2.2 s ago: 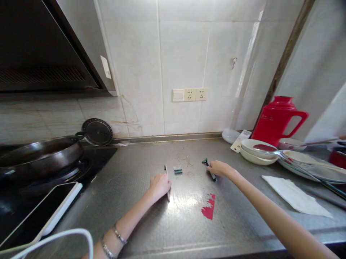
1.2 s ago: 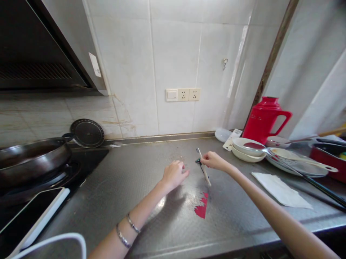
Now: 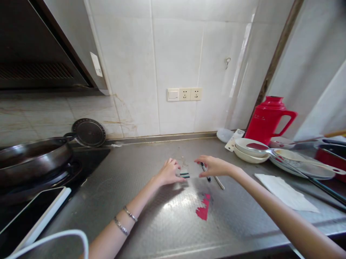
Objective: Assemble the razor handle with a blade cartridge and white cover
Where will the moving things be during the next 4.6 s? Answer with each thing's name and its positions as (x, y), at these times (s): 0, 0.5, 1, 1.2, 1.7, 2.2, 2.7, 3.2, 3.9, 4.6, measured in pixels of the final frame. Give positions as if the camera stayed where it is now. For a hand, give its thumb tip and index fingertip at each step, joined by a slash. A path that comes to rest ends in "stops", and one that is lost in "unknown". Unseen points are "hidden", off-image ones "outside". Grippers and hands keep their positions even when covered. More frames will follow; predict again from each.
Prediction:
black and silver razor handle: (205, 171) (205, 171) (205, 171) (205, 171) (205, 171) (205, 171) (205, 171) (205, 171) (205, 171) (196, 172)
clear case of blade cartridges: (184, 173) (200, 171) (221, 169) stops
left hand: (186, 182)/(182, 170) (192, 179)/(187, 165) (164, 167)/(162, 166) (160, 167)/(159, 164) (148, 170)/(145, 164) stops
right hand: (201, 176)/(195, 163) (205, 178)/(196, 167) (226, 173)/(218, 166) (225, 174)/(217, 167) (195, 162)/(191, 158) (181, 169)/(180, 164) (182, 169)/(180, 164) (181, 169)/(180, 164) (207, 170)/(211, 174) (204, 171)/(208, 178)

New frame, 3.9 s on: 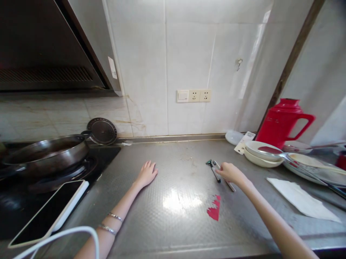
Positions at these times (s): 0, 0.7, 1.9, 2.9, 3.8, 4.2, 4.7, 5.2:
black and silver razor handle: (215, 171) (212, 169) (175, 173) (166, 169) stops
white toothbrush: (227, 179) (227, 179) (227, 179) (223, 174) (174, 171) (174, 171) (175, 174) (175, 174)
dark razor blade cartridge: (209, 162) (207, 161) (172, 159) (166, 159) stops
left hand: (157, 169)/(155, 164) (156, 168)/(155, 163) (176, 169)/(173, 175) (170, 166)/(165, 171) (167, 174)/(165, 175) (169, 174)/(166, 176) (166, 164)/(164, 171) (167, 160)/(166, 167)
right hand: (217, 171)/(221, 175) (214, 172)/(218, 179) (185, 179)/(189, 181) (227, 179)/(230, 184) (175, 174)/(177, 176) (172, 175)/(177, 178) (224, 167)/(216, 163) (238, 175)/(227, 165)

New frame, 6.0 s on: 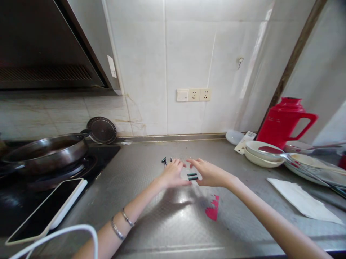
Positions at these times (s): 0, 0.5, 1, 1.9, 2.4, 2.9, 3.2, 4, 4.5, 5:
black and silver razor handle: (165, 164) (165, 164) (165, 164) (165, 164) (165, 164) (165, 164) (165, 164) (165, 164) (165, 167) (169, 158)
clear case of blade cartridges: (192, 174) (184, 167) (180, 165) stops
dark razor blade cartridge: (163, 160) (163, 160) (163, 160) (163, 160) (163, 160) (163, 160) (163, 160) (163, 160) (164, 159) (169, 148)
left hand: (192, 185)/(186, 168) (185, 174)/(182, 165) (181, 171)/(178, 164) (151, 161)/(149, 159) (151, 162)/(149, 159) (150, 163)/(149, 159) (150, 163)/(148, 159) (163, 167)/(160, 170) (166, 172)/(164, 174) (169, 164)/(168, 169)
right hand: (200, 180)/(186, 162) (199, 180)/(189, 158) (205, 181)/(195, 165) (206, 163)/(205, 159) (206, 163)/(205, 160) (206, 164)/(205, 160) (206, 164)/(205, 160) (206, 164)/(205, 160) (206, 164)/(205, 160) (178, 155)/(174, 156)

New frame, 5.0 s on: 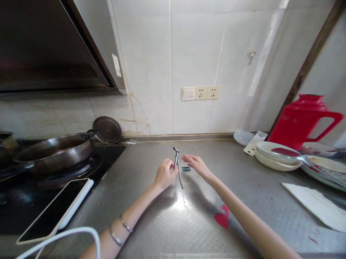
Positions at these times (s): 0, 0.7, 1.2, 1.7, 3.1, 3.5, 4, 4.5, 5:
black and silver razor handle: (176, 160) (186, 170) (183, 177) (187, 172) (173, 155) (171, 155) (172, 159) stops
white toothbrush: (180, 175) (180, 175) (180, 175) (180, 175) (180, 175) (179, 170) (194, 148) (187, 154) (190, 152)
dark razor blade cartridge: (175, 149) (181, 156) (177, 163) (168, 166) hidden hidden hidden hidden hidden
left hand: (176, 166)/(174, 170) (164, 152)/(169, 155) (174, 154)/(183, 157) (168, 154)/(174, 156) (178, 157)/(177, 157) (177, 157)/(176, 157) (179, 162)/(178, 159) (179, 163)/(179, 163) (179, 162)/(178, 163)
right hand: (185, 156)/(181, 157) (183, 158)/(180, 163) (179, 164)/(176, 170) (184, 160)/(181, 167) (185, 162)/(183, 159) (180, 170)/(177, 167) (201, 155)/(193, 148) (198, 158)/(186, 153) (200, 158)/(190, 152)

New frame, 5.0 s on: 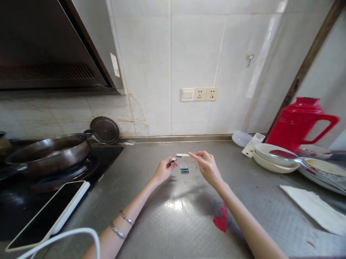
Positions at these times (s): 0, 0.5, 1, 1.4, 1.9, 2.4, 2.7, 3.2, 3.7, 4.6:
white toothbrush: (189, 155) (184, 160) (187, 160) stops

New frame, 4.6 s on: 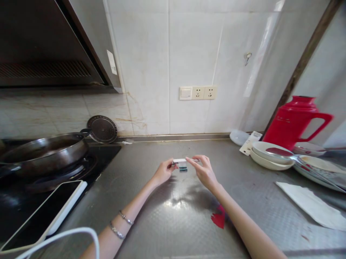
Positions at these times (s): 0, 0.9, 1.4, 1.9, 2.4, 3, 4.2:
white toothbrush: (186, 160) (188, 158) (186, 159) (189, 155) (185, 153) (182, 159) (185, 160)
right hand: (197, 164)/(187, 158) (199, 162)/(188, 157) (197, 163)/(187, 157) (199, 161)/(190, 154) (190, 161)/(185, 154) (189, 164)/(183, 158) (192, 165)/(186, 160)

